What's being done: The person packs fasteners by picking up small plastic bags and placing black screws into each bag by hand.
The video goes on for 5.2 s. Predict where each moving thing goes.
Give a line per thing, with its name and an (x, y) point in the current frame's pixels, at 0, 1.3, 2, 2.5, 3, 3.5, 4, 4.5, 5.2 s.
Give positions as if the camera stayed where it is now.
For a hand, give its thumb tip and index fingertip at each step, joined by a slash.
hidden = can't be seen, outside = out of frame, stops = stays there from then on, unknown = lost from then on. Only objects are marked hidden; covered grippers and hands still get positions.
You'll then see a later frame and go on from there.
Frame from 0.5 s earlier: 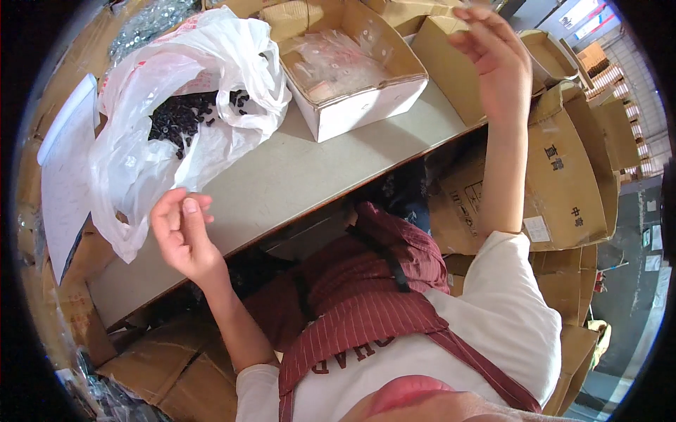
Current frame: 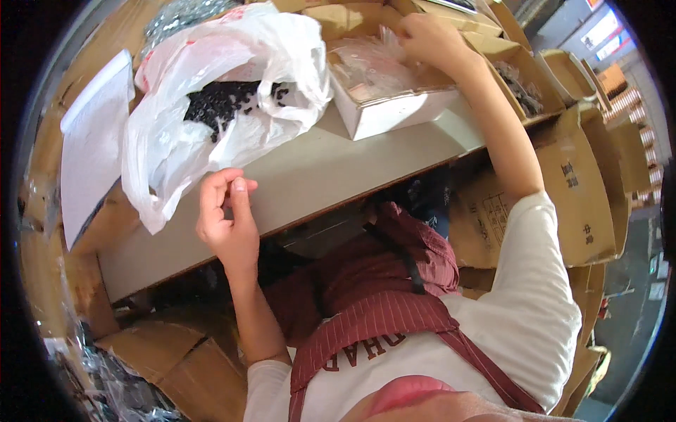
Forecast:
small clear plastic bag: (392, 44) (246, 173) (264, 168) (264, 178) (265, 171) (257, 179) (265, 168) stops
small cluster of black screws: hidden hidden (228, 101) (227, 149) (223, 154) stops
left hand: (237, 180)/(238, 174) (263, 184)/(242, 148) (252, 168)/(257, 158) (260, 173)/(259, 175) (266, 167)/(261, 173) (277, 174)/(256, 181) (276, 172)/(257, 168) (276, 174)/(257, 170) (272, 171)/(256, 168)
right hand: (401, 41)/(408, 36) (268, 172)/(273, 159) (253, 95)/(237, 67) (292, 124)/(253, 115) (284, 117)/(263, 110) (276, 127)/(260, 123) (264, 144)/(247, 142) (269, 143)/(277, 129) (274, 124)/(269, 114)

